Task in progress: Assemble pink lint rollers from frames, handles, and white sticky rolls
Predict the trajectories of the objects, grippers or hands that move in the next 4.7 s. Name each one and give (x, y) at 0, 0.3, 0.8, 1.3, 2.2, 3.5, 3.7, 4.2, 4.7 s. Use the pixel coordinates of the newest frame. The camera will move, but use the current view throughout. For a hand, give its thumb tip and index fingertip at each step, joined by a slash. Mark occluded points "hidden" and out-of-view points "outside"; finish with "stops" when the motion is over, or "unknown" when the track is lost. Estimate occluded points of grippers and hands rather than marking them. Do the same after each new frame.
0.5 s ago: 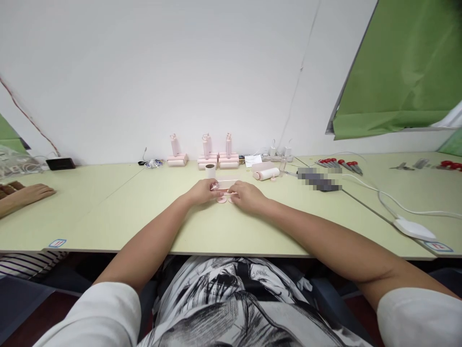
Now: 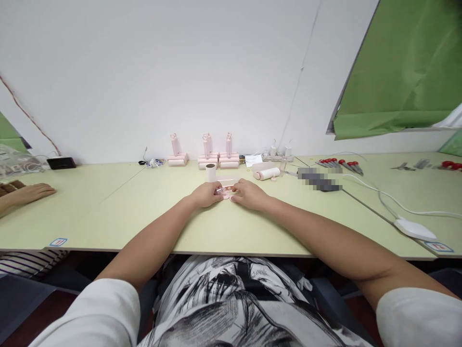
clear handle tube: hidden hidden (229, 185) (233, 182) (244, 192) (250, 175) stops
left hand: (223, 198)/(220, 194) (224, 196)/(219, 195) (228, 196)/(226, 188) (230, 192)/(225, 189) (233, 201)/(238, 200) (225, 190)/(224, 188) (233, 195)/(228, 192) (236, 194)/(225, 195) (234, 188)/(230, 191)
right hand: (232, 198)/(232, 193) (233, 198)/(234, 193) (227, 191)/(227, 184) (238, 174)/(241, 179) (228, 194)/(226, 198) (245, 179)/(250, 182) (245, 182)/(250, 183) (257, 163)/(259, 167) (232, 200)/(222, 190)

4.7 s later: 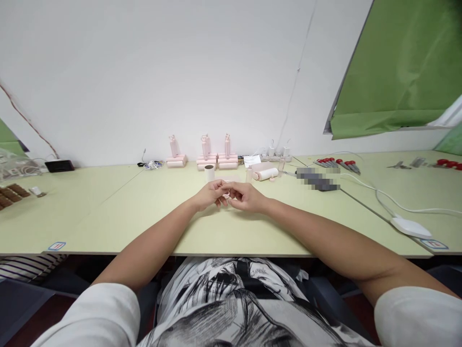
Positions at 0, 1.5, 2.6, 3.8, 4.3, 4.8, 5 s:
pink heart-loop handle cap: (227, 195) (252, 183) (248, 183) stops
left hand: (233, 188)/(229, 192) (231, 188)/(228, 191) (220, 189)/(219, 193) (224, 200)/(225, 199) stops
right hand: (230, 201)/(220, 191) (249, 187)/(252, 190) (247, 189)/(248, 188) stops

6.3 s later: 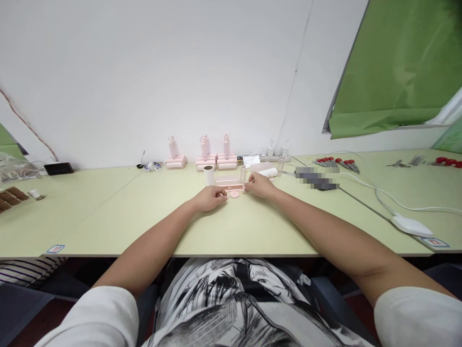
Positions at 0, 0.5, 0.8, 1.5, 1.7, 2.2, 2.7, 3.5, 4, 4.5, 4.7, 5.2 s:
pink lint roller with heart-loop handle: (205, 157) (205, 157) (205, 157) (205, 157) (205, 157) (205, 157) (205, 157) (205, 157) (206, 158) (200, 149) (197, 144) (235, 163)
translucent roller cover: hidden hidden hidden hidden hidden hidden hidden hidden hidden hidden (201, 148) (243, 169)
left hand: (227, 199)/(225, 201) (227, 199)/(225, 200) (227, 199)/(226, 200) (227, 200)/(226, 201) (227, 200)/(226, 201) (227, 202)/(226, 201) (221, 192)/(221, 195) (208, 154)/(207, 140) (212, 159)/(206, 151) unknown
right hand: (246, 185)/(250, 183) (245, 186)/(248, 185) (244, 186)/(248, 185) (244, 186)/(247, 186) (244, 186)/(247, 186) (250, 175)/(253, 178) (228, 204)/(222, 201) (222, 212)/(222, 208) (219, 213)/(213, 201) (221, 213)/(214, 202) (220, 203)/(216, 196) (236, 175)/(234, 168)

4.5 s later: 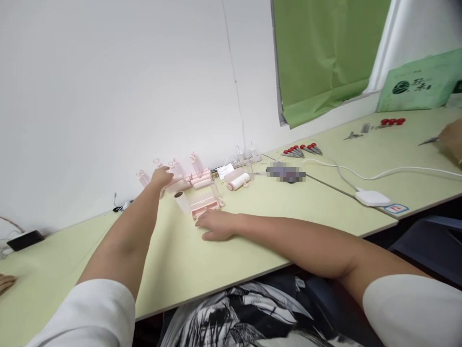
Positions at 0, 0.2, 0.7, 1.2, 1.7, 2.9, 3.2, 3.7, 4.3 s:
pink lint roller with heart-loop handle: (170, 177) (163, 174) (198, 186) (188, 193) (165, 197) (170, 197) (171, 197) (172, 197) (203, 235)
translucent roller cover: hidden (166, 177) (180, 206) (178, 213) (207, 176) (221, 197) (216, 200) (222, 198) hidden
right hand: (203, 239)/(195, 227) (200, 229)/(195, 221) (201, 199)/(202, 190) (201, 202)/(203, 193) (225, 177)/(225, 168) (242, 194)/(233, 185) (237, 195)/(228, 189) (245, 190)/(234, 186) (221, 205)/(222, 202)

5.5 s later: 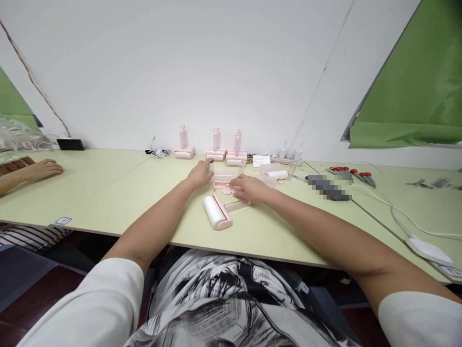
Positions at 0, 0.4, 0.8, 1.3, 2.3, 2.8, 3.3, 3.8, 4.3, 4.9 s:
white sticky roll: (210, 169) (208, 167) (196, 165) stops
pink roller frame: (224, 184) (217, 184) (210, 183) (208, 183) (213, 182) (221, 182) stops
round pink end cap: (226, 191) (226, 191) (209, 191) (209, 190) (212, 187) stops
clear handle tube: (243, 173) (243, 173) (243, 173) (243, 173) (237, 172) (228, 171) stops
left hand: (212, 172)/(212, 160) (207, 169)/(210, 161) (195, 163)/(195, 161) (197, 165)/(199, 160) (205, 163)/(205, 162) (223, 189)/(218, 189) (222, 191)/(218, 189) (223, 191)/(217, 189) (222, 189)/(215, 189) (221, 187)/(215, 185)
right hand: (235, 193)/(230, 186) (226, 190)/(223, 185) (217, 190)/(216, 184) (211, 181)/(213, 178) (238, 161)/(238, 153) (231, 165)/(230, 163) (231, 160)/(230, 159) (230, 161)/(228, 159) (228, 163)/(229, 158) (231, 181)/(228, 181)

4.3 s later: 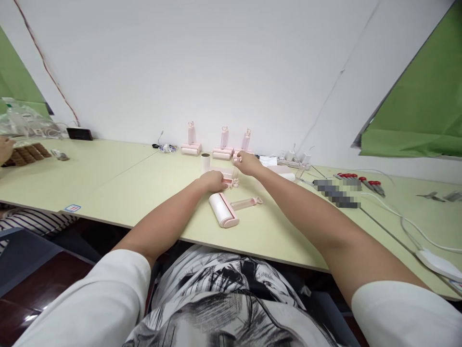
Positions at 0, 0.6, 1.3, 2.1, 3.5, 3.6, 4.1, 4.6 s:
pink lint roller with heart-loop handle: (226, 209) (226, 209) (226, 209) (227, 209) (233, 194) (231, 196) (230, 196) (232, 193)
left hand: (228, 187)/(220, 186) (227, 185)/(220, 183) (221, 176)/(217, 177) (228, 177)/(222, 178) (241, 196)/(244, 190) (240, 198)/(241, 192) (240, 198)/(241, 193) (243, 192)/(241, 190)
right hand: (235, 162)/(237, 157) (237, 180)/(234, 179) (241, 181)/(238, 180) (235, 205)/(233, 204) (243, 184)/(246, 184) (241, 188)/(245, 188) (241, 192)/(247, 188) (244, 188)/(250, 184)

